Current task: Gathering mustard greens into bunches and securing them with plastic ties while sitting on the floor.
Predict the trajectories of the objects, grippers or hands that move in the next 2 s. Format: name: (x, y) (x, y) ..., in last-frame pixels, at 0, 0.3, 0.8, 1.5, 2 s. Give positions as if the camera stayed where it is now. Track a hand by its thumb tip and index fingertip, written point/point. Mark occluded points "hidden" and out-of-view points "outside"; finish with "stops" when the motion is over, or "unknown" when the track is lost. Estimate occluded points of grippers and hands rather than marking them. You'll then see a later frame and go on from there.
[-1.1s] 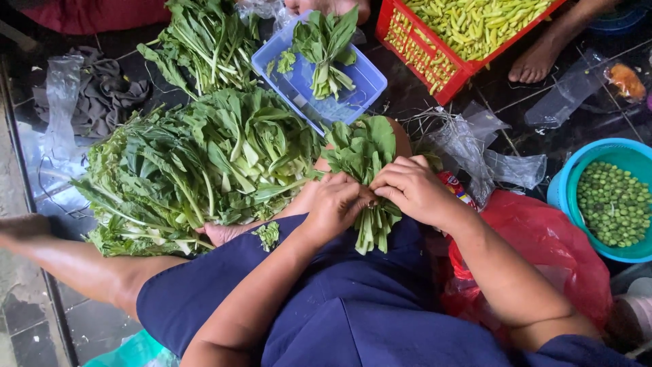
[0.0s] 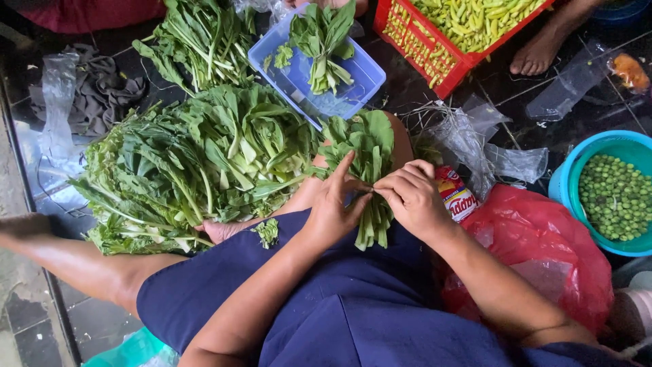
left hand: (368, 197)/(349, 148) (368, 194)/(357, 160) (367, 191)/(368, 186) (369, 194)/(366, 190) (361, 197)/(357, 197)

